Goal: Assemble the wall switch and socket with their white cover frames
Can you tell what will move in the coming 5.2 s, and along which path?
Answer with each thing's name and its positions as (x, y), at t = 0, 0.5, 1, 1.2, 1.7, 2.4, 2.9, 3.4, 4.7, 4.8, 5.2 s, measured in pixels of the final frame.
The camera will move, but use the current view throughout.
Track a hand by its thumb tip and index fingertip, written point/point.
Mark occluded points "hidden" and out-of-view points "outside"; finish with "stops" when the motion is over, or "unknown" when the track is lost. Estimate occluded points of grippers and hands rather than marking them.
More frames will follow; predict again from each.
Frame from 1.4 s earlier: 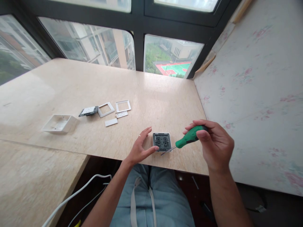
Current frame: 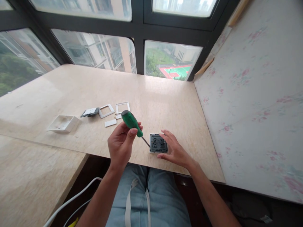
green-handled screwdriver: (135, 127) (139, 123) (142, 124) (140, 124) (140, 124) (148, 126) (152, 124) (155, 124) (153, 124) (154, 124) (157, 124)
left hand: (137, 128)/(135, 122) (143, 124)/(140, 120) (145, 125)/(143, 121) (143, 125)/(142, 121) (143, 125)/(143, 121) (148, 130)/(150, 122) (152, 130)/(154, 118) (158, 128)/(160, 120) (149, 123)/(159, 122) (147, 121)/(159, 120) (154, 124)/(160, 126)

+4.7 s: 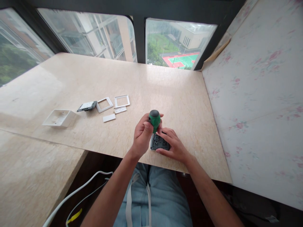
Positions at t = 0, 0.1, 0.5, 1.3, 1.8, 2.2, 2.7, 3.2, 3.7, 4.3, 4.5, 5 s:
green-handled screwdriver: (154, 122) (155, 122) (159, 123) (153, 123) (153, 120) (146, 119) (156, 124) (161, 122) (150, 124) (150, 121) (155, 121) (161, 122)
left hand: (149, 121)/(162, 119) (147, 119)/(162, 117) (155, 123)/(163, 124) (147, 117)/(161, 121) (153, 120)/(156, 121) (132, 108)/(152, 111) (145, 110)/(164, 123) (153, 114)/(164, 126) (137, 116)/(159, 129) (141, 119)/(155, 123) (147, 112)/(163, 119) (157, 126)/(160, 120)

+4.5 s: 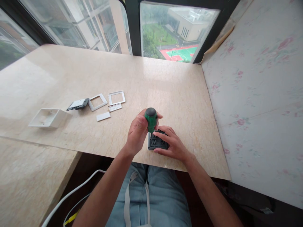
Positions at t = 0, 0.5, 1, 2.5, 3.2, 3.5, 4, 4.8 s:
green-handled screwdriver: (151, 121) (158, 123) (144, 122) (151, 126) (152, 125) (150, 126) (151, 124) (146, 125)
left hand: (141, 113)/(160, 118) (153, 128)/(157, 120) (128, 100)/(149, 131) (142, 119)/(159, 127) (142, 109)/(159, 129) (133, 112)/(159, 125) (135, 104)/(160, 130) (136, 99)/(149, 134)

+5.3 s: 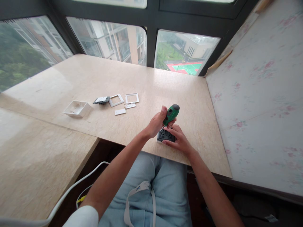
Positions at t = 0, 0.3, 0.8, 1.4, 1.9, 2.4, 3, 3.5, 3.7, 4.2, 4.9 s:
green-handled screwdriver: (170, 116) (171, 115) (144, 106) (144, 114) (149, 111) (148, 112) (149, 113) (149, 111) (150, 113) (149, 118) (149, 118)
dark switch module in white box: (167, 135) (167, 135) (166, 134) (167, 131) (169, 127) (167, 126) (168, 126) (176, 129) (175, 130) (174, 131) (170, 131)
left hand: (165, 104)/(172, 123) (168, 112)/(173, 119) (146, 98)/(146, 101) (147, 117)/(145, 111) (147, 118)/(149, 110) (147, 118)/(150, 112) (147, 118)/(150, 113) (149, 121)/(149, 112) (151, 123)/(152, 113) (170, 140)/(169, 120) (164, 138)/(169, 128)
right hand: (163, 141)/(162, 129) (163, 141)/(162, 128) (163, 141)/(162, 127) (164, 138)/(167, 123) (169, 132)/(179, 122) (158, 126)/(177, 118) (162, 126)/(177, 120) (167, 128)/(185, 124) (170, 128)/(185, 124) (174, 135)/(183, 126) (168, 137)/(174, 127)

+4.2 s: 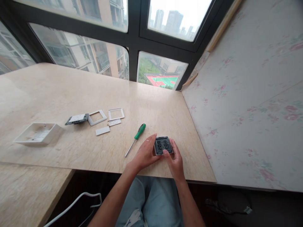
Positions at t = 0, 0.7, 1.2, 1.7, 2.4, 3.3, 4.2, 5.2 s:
dark switch module in white box: (163, 146) (160, 147) (161, 146) (160, 147) (161, 148) (158, 148) (163, 145) (162, 156)
white rocker plate: (102, 131) (102, 131) (102, 131) (102, 131) (102, 131) (102, 133) (134, 134) (168, 149)
left hand: (161, 156)/(157, 135) (154, 155)/(159, 143) (157, 155)/(159, 143) (157, 155)/(158, 143) (159, 159)/(156, 140) (156, 154)/(154, 141) (157, 154)/(155, 139) (158, 167)/(158, 144)
right hand: (164, 150)/(171, 139) (158, 153)/(163, 141) (159, 153)/(162, 141) (161, 155)/(162, 144) (163, 156)/(162, 147) (106, 137)/(99, 130) (135, 135)/(131, 132) (171, 153)/(170, 147)

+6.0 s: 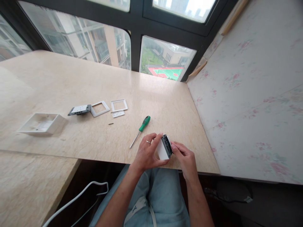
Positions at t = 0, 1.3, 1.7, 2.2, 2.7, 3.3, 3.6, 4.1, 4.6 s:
dark switch module in white box: (164, 148) (160, 146) (158, 146) (161, 147) (161, 147) (163, 144) stops
white rocker plate: (170, 145) (164, 140) (163, 142) (165, 145) (166, 146) (167, 143) stops
left hand: (167, 158)/(162, 134) (163, 156)/(157, 134) (161, 156)/(154, 135) (161, 157)/(156, 138) (161, 157)/(156, 137) (161, 159)/(156, 134) (134, 128)/(133, 123) (110, 123)/(110, 119) (116, 117)/(118, 118)
right hand: (172, 145)/(169, 143) (164, 147)/(161, 142) (162, 149)/(159, 143) (163, 156)/(161, 145) (165, 158)/(164, 142) (163, 154)/(170, 131) stops

